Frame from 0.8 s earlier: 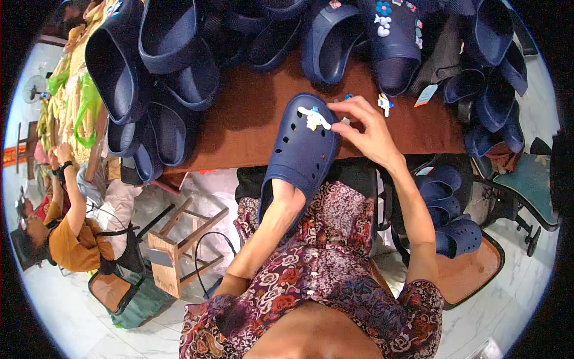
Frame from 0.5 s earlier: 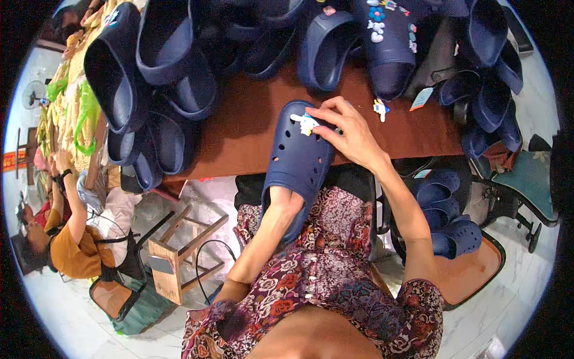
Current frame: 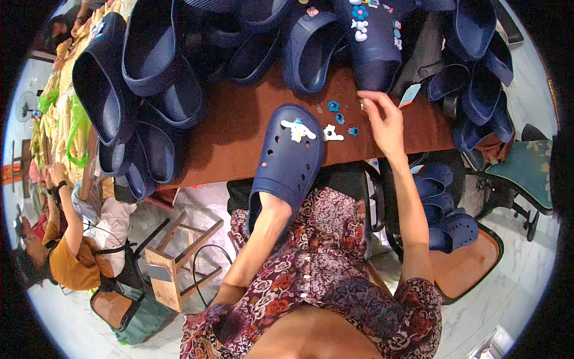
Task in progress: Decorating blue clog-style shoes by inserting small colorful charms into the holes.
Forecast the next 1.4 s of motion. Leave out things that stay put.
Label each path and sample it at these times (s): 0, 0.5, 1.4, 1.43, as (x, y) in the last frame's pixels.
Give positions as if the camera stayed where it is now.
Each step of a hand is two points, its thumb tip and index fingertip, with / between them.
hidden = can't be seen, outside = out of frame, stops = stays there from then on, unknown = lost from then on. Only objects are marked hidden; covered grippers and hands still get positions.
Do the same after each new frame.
small round blue charm: (353, 131) (354, 133) (303, 148) (304, 148)
right hand: (363, 104)/(359, 95) (356, 135)/(357, 128) (309, 148)/(312, 143) (309, 148)/(312, 144)

